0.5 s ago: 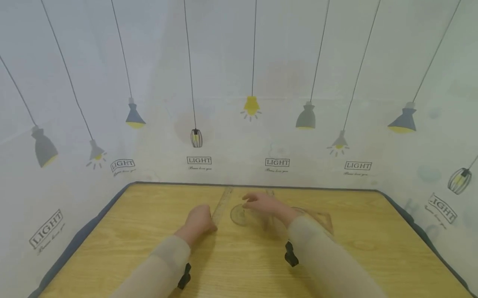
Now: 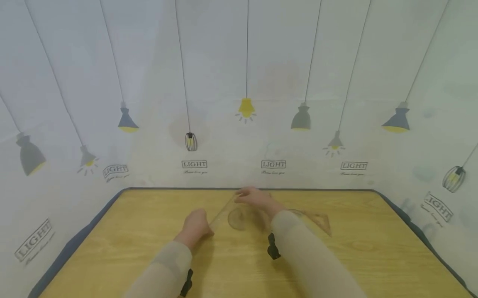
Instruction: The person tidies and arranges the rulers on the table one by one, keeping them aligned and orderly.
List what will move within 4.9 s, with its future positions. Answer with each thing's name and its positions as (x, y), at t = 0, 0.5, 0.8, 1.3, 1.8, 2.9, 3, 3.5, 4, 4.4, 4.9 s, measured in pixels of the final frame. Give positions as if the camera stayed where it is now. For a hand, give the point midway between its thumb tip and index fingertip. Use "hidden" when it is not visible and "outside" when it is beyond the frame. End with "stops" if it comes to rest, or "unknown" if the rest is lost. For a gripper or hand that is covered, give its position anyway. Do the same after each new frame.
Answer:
clear straight ruler: (223, 211) (225, 211) (224, 211) (226, 211) (229, 209) (223, 225) (221, 228) (211, 247) (204, 264) (203, 268) (201, 268)
left hand: (211, 224) (211, 225) (210, 224) (211, 225) (212, 227) (212, 247) (211, 252) (203, 269) (195, 283) (194, 287) (192, 283)
right hand: (236, 195) (239, 190) (237, 190) (241, 190) (246, 187) (236, 190) (234, 193) (222, 205) (215, 218) (213, 220) (211, 221)

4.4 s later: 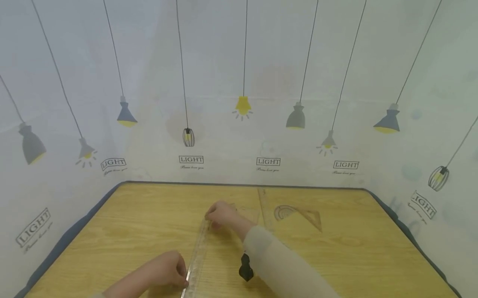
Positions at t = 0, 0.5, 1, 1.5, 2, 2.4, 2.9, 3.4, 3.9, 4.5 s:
left hand: (188, 276) (186, 273) (196, 258) (213, 245) (230, 234) (240, 224) (246, 210) (253, 201) (254, 194) (264, 190)
right hand: (209, 214) (207, 215) (221, 210) (238, 211) (258, 211) (269, 213) (272, 219) (270, 224) (269, 227) (270, 229)

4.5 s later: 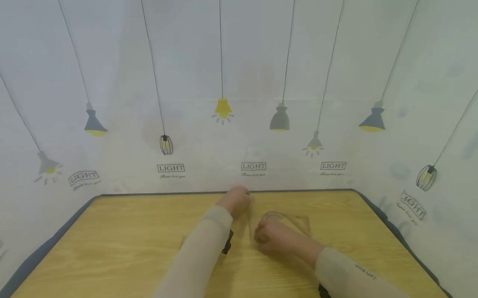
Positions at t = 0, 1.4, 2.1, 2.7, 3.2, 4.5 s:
clear straight ruler: (253, 216) (249, 219) (245, 219) (235, 235) (217, 252) (198, 274)
left hand: (251, 195) (241, 188) (234, 183) (232, 188) (221, 201) (204, 224)
right hand: (257, 239) (262, 231) (257, 234) (244, 240) (224, 251) (207, 279)

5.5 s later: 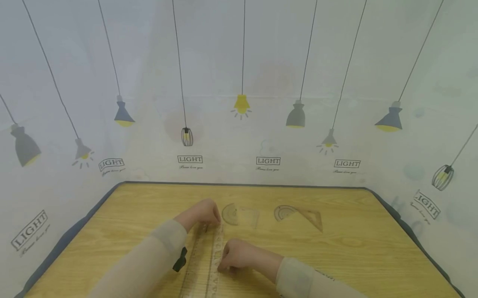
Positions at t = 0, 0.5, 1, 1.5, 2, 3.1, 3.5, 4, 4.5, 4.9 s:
clear semicircular protractor: (230, 214) (230, 214) (230, 214) (230, 214) (230, 214) (231, 213) (231, 213) (232, 213) (233, 218) (241, 225)
left hand: (221, 219) (220, 218) (225, 213) (229, 204) (227, 204) (226, 208) (227, 206) (231, 201) (234, 206) (242, 214)
right hand: (224, 264) (223, 260) (234, 242) (241, 223) (237, 219) (238, 220) (238, 219) (236, 214) (243, 211) (248, 215)

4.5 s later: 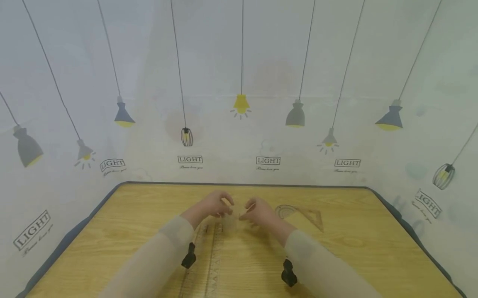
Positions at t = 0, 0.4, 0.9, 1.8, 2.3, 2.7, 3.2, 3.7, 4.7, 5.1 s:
clear semicircular protractor: (233, 218) (242, 224) (247, 233) (246, 255) (244, 272) (243, 281) (242, 285) (240, 287) (248, 288) (248, 288)
left hand: (234, 206) (242, 213) (249, 221) (239, 237) (237, 249) (235, 260) (234, 264) (232, 267) (245, 254) (261, 236)
right hand: (243, 210) (248, 215) (252, 224) (260, 243) (252, 253) (250, 263) (249, 268) (249, 270) (257, 257) (273, 235)

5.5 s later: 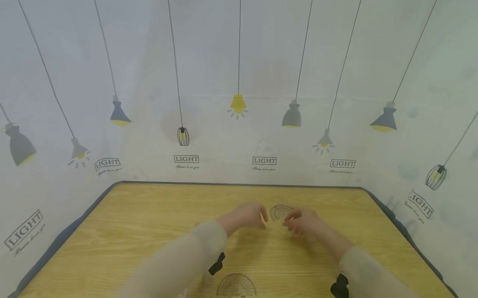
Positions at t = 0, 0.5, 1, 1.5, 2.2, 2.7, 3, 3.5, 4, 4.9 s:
clear semicircular protractor: (279, 212) (279, 212) (279, 212) (282, 210) (282, 209) (284, 207) (282, 208) (280, 216) (280, 226) (276, 256)
left hand: (266, 221) (275, 207) (275, 209) (276, 209) (274, 209) (278, 205) (276, 203) (274, 210) (276, 219) (271, 244)
right hand: (283, 219) (284, 202) (284, 202) (281, 206) (282, 206) (285, 204) (284, 203) (281, 208) (282, 216) (280, 241)

